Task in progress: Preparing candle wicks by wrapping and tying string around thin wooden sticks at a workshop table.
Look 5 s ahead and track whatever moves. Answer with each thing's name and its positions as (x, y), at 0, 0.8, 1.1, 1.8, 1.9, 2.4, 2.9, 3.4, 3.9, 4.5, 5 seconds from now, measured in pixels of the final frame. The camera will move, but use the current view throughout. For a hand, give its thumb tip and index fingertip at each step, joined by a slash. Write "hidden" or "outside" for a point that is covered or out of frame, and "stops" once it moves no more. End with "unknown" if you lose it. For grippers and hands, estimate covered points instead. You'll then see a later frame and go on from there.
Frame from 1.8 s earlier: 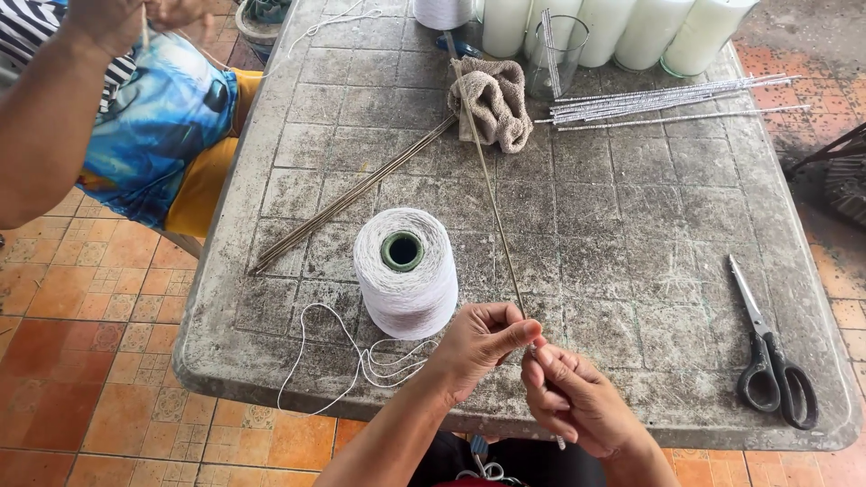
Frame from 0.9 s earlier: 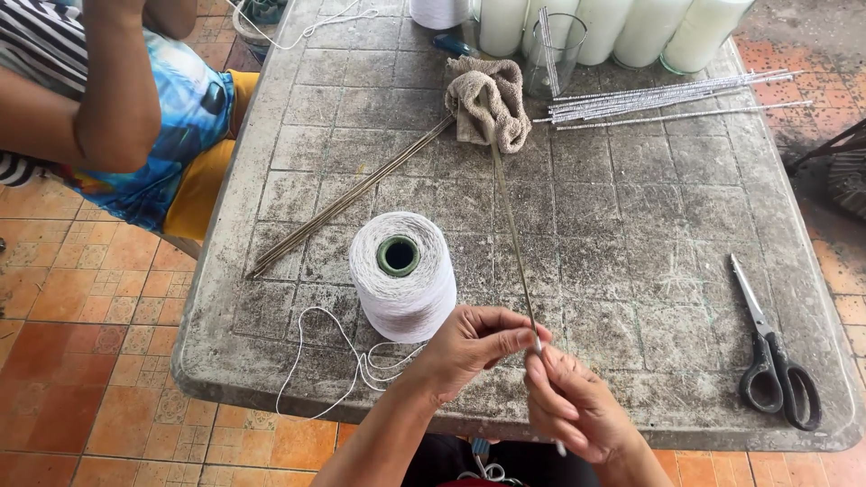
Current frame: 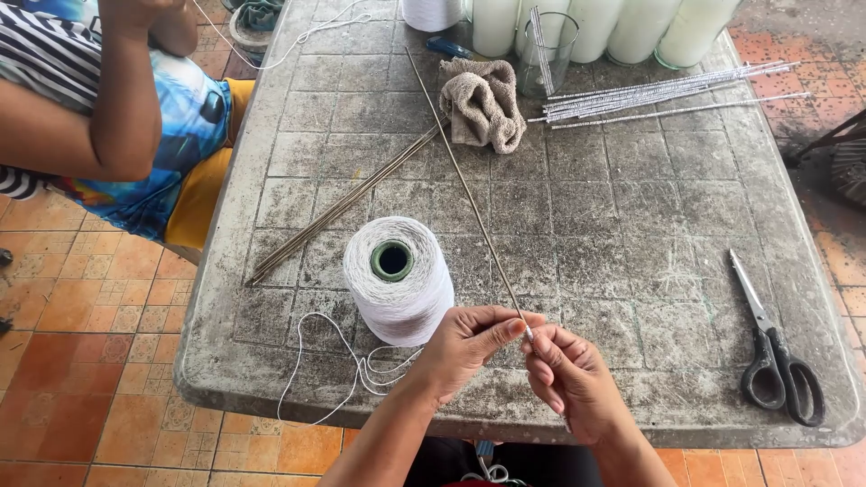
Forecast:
thin wooden stick: (487, 241) (484, 251) (479, 262) (483, 269) (481, 273) (495, 269) (491, 262) (490, 279) stops
left hand: (523, 325)/(538, 320) (521, 325)/(530, 314) (526, 334)/(507, 344) (529, 342)/(517, 341) (530, 341)/(505, 341) (522, 329)/(532, 323) (521, 331)/(527, 326) (523, 332)/(501, 341) (521, 333)/(518, 334) (519, 330)/(497, 338) (516, 329)/(515, 324)
right hand: (539, 340)/(525, 351) (533, 341)/(525, 370) (527, 345)/(518, 374) (532, 357)/(526, 386) (531, 354)/(522, 382) (533, 350)/(519, 365) (533, 348)/(514, 368) (527, 355)/(527, 378) (534, 355)/(537, 382) (533, 356)/(534, 383) (530, 351)/(524, 379)

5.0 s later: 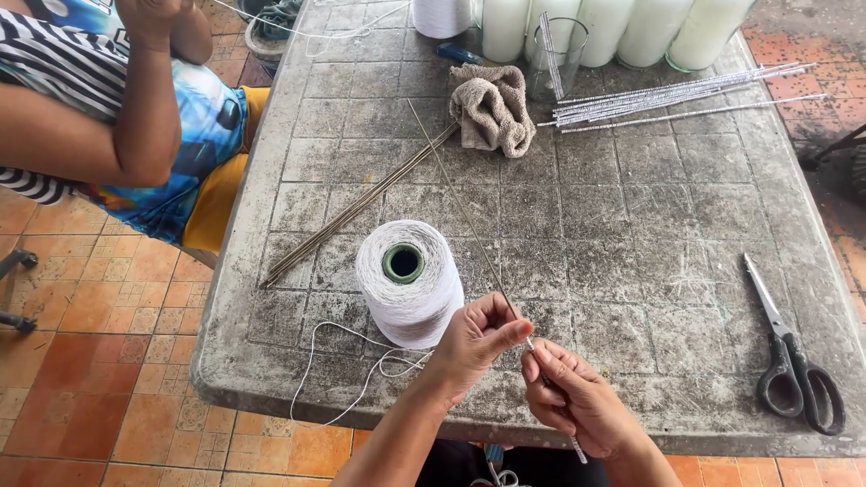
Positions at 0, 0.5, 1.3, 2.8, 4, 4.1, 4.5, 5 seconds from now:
thin wooden stick: (498, 283) (497, 290) (516, 285) (501, 294) (506, 289) (503, 292) (506, 291) (511, 291)
left hand: (525, 328)/(524, 324) (522, 326)/(521, 325) (528, 330)/(530, 324) (527, 341)/(531, 343) (529, 326)/(521, 335) (529, 327)/(523, 334) (527, 335)/(537, 331) (529, 335)/(534, 331)
right hand: (539, 351)/(533, 379) (540, 353)/(537, 382) (546, 349)/(532, 363) (538, 356)/(533, 385) (528, 350)/(535, 357) (529, 350)/(541, 354) (546, 348)/(537, 368) (542, 345)/(527, 361)

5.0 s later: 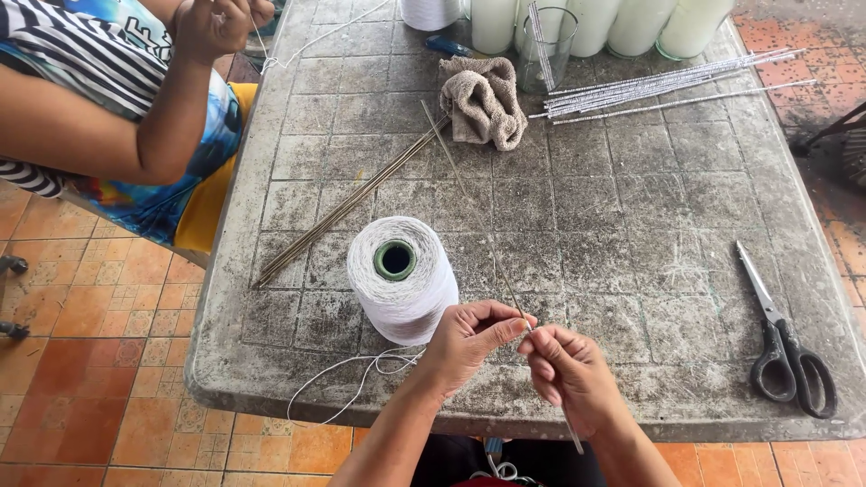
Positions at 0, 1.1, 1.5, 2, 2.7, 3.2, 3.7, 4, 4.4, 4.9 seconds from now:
thin wooden stick: (506, 283) (502, 284) (505, 280) (504, 281) (512, 283) (517, 289) (522, 292) (523, 293) (522, 294) (523, 301)
right hand: (538, 336)/(523, 353) (527, 340)/(529, 344) (527, 337)/(528, 340) (525, 339)/(530, 346) (530, 335)/(528, 331) (529, 333)/(534, 341) stops

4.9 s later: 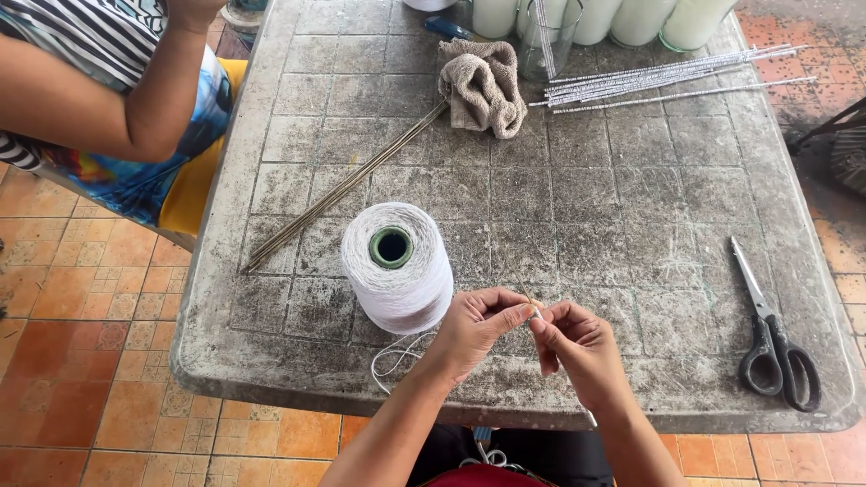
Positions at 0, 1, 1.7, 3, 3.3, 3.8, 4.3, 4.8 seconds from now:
thin wooden stick: (522, 291) (520, 290) (521, 299) (522, 300) (525, 308) (522, 309) (517, 315) (522, 316)
left hand: (530, 310)/(535, 309) (526, 312)/(534, 305) (525, 311)/(534, 303) (528, 307)/(520, 314) (525, 308)/(533, 305) (529, 312)/(516, 318) (525, 316)/(510, 324) (522, 315)/(524, 304)
right hand: (535, 327)/(538, 330) (540, 321)/(529, 343) (529, 328)/(537, 333) (539, 330)/(535, 360) (541, 328)/(543, 359) (541, 334)/(545, 369) (540, 340)/(545, 376) (546, 342)/(552, 376)

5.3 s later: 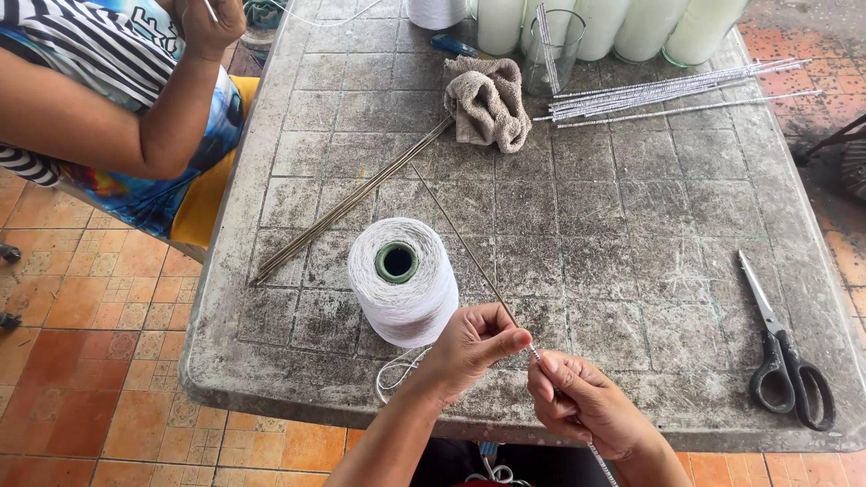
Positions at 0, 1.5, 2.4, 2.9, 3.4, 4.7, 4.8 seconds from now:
thin wooden stick: (522, 334) (523, 331) (527, 328) (529, 331) (531, 331) (540, 340) (540, 344)
left hand: (527, 337)/(510, 342) (517, 324)/(526, 323) (514, 318)/(538, 294) (514, 316)/(524, 305) (517, 319)/(529, 315) (531, 329)/(542, 320) (531, 332)/(542, 322)
right hand: (545, 359)/(549, 395) (546, 358)/(551, 395) (553, 354)/(558, 390) (553, 354)/(558, 392) (556, 357)/(560, 395) (552, 347)/(536, 363) (551, 349)/(537, 367)

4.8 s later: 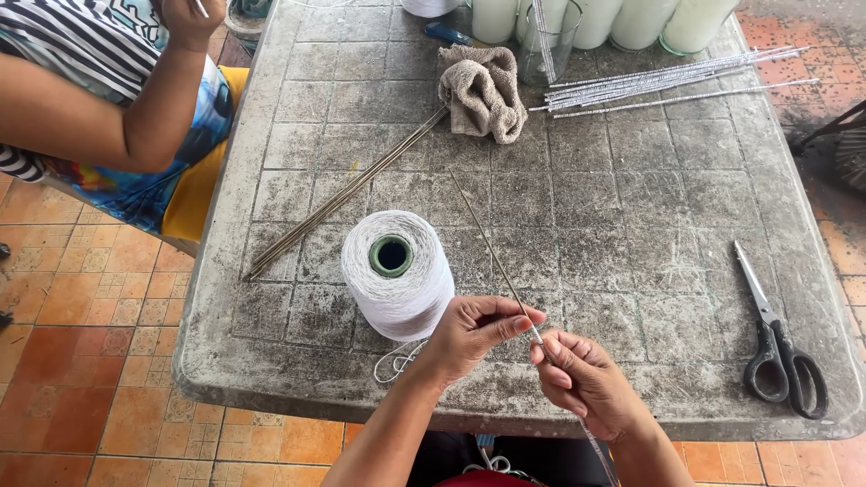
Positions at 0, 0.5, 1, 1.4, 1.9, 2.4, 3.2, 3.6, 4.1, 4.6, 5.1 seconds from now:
thin wooden stick: (537, 337) (532, 334) (534, 336) (532, 338) (531, 340) (535, 342) (533, 343) (532, 344) (535, 343) (546, 346) (546, 353)
left hand: (528, 325)/(539, 315) (529, 322)/(518, 324) (527, 321)/(508, 320) (525, 316)/(511, 325) (521, 316)/(499, 324) (515, 316)/(513, 312) (519, 315)/(499, 325) (519, 313)/(498, 323) (511, 305)/(493, 319) (534, 317)/(513, 320) (530, 323)/(543, 317)
right hand: (548, 342)/(534, 360) (542, 340)/(526, 366) (544, 340)/(539, 368) (542, 344)/(540, 375) (541, 347)/(540, 378) (545, 347)/(544, 378) (541, 348)/(540, 379) (544, 348)/(543, 380) (546, 348)/(545, 379) (541, 341)/(534, 356) (547, 339)/(531, 360)

